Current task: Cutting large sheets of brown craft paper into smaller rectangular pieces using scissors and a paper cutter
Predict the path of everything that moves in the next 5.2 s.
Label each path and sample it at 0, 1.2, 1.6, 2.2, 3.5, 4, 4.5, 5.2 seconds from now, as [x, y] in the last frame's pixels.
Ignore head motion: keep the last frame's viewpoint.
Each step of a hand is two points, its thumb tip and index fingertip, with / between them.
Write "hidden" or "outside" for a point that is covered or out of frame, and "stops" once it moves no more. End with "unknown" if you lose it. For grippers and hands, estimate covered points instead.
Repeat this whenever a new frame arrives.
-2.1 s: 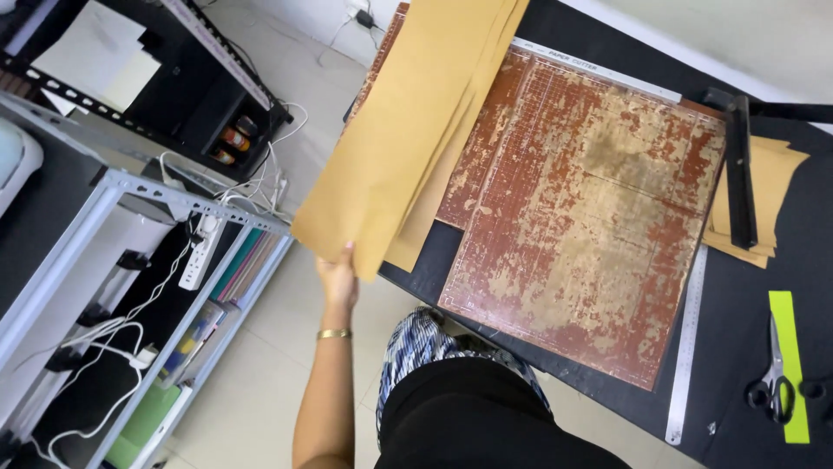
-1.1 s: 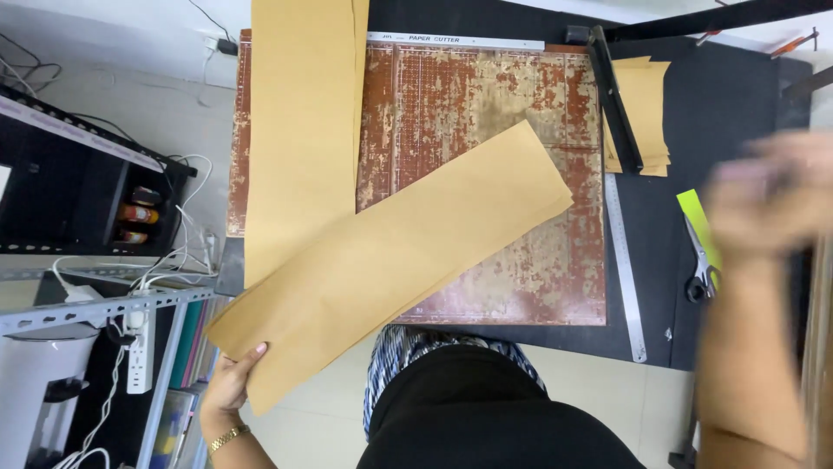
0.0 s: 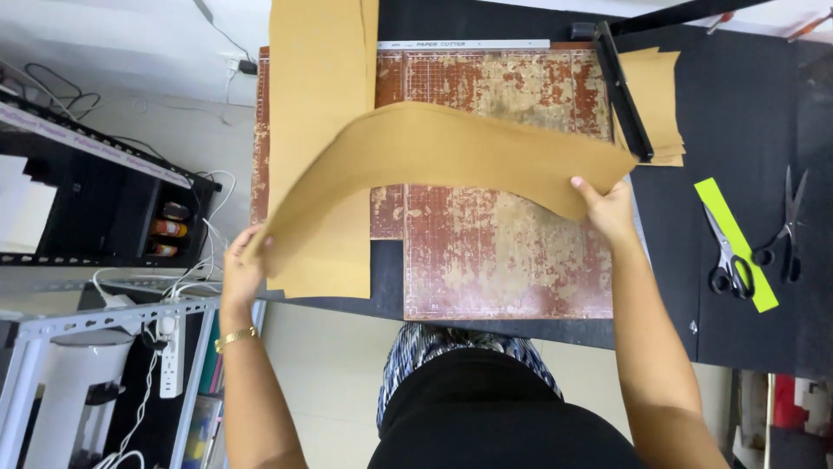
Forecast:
long brown paper strip bundle: [429, 146] [474, 102] [482, 99] [519, 98] [480, 105] [561, 95] [534, 99] [528, 100]
black paper cutter blade arm: [709, 7] hidden hidden outside outside outside [714, 210] outside
left hand: [267, 240]/[264, 224] [372, 130]/[369, 121] [366, 111]/[365, 109] [395, 116]/[390, 110] [385, 119]/[384, 113] [468, 114]/[457, 106] [475, 113]/[466, 103] [473, 115]/[465, 106]

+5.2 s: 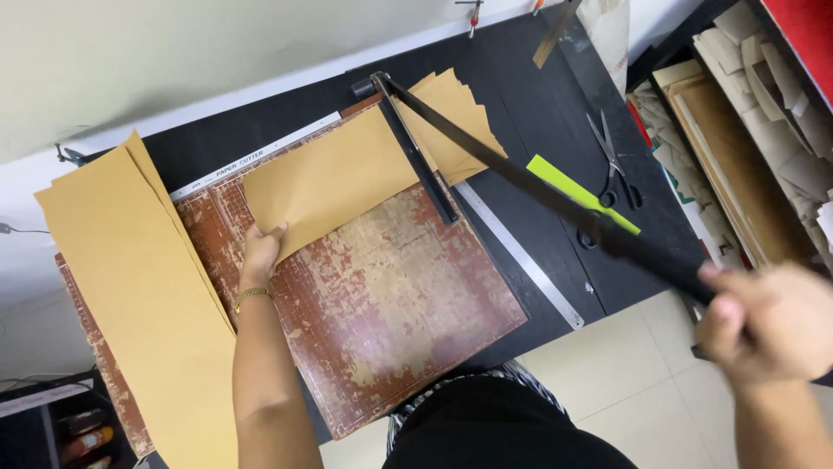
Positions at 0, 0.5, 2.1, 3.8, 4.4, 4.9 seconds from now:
long brown paper strip bundle: [332, 180] [385, 158] [403, 146] [363, 281] stops
black paper cutter blade arm: [560, 205] [592, 105] [585, 140] [618, 55] [607, 204] [571, 207]
left hand: [286, 222]/[279, 213] [327, 199]/[322, 184] [365, 165]/[363, 164] [346, 303]/[339, 297] [349, 311]/[344, 309] [349, 307]/[345, 305]
right hand: [726, 296]/[709, 270] [821, 82]/[770, 87] [831, 167]/[778, 175] [751, 32]/outside [640, 257]/[637, 229] [519, 139]/[539, 144]

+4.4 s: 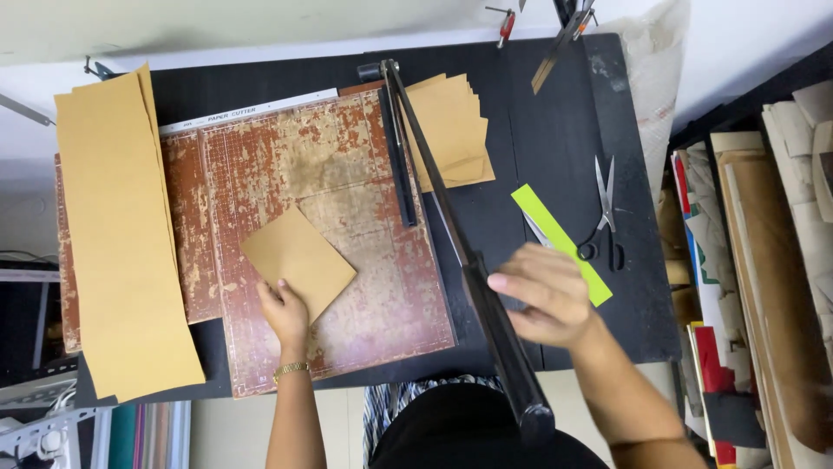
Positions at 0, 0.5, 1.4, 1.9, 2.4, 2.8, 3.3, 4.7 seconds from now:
long brown paper strip bundle: [298, 264] [304, 263] [317, 271] hidden hidden hidden hidden hidden
stack of small brown paper rectangles: [448, 133] [448, 133] [491, 170] [402, 283] [297, 259] [278, 310] [240, 348] [510, 329]
left hand: [278, 283]/[275, 279] [280, 279]/[278, 276] [305, 284]/[303, 276] [385, 286]/[331, 267] [283, 281]/[266, 271] [233, 339]/[229, 298] [230, 373]/[226, 330] [83, 382]/[52, 393]
right hand: [485, 314]/[487, 284] [486, 165]/[514, 176] [499, 205]/[510, 183] [434, 321]/[435, 291] [344, 289]/[365, 260] [337, 311]/[353, 290] [292, 349]/[297, 308] [521, 362]/[544, 351]

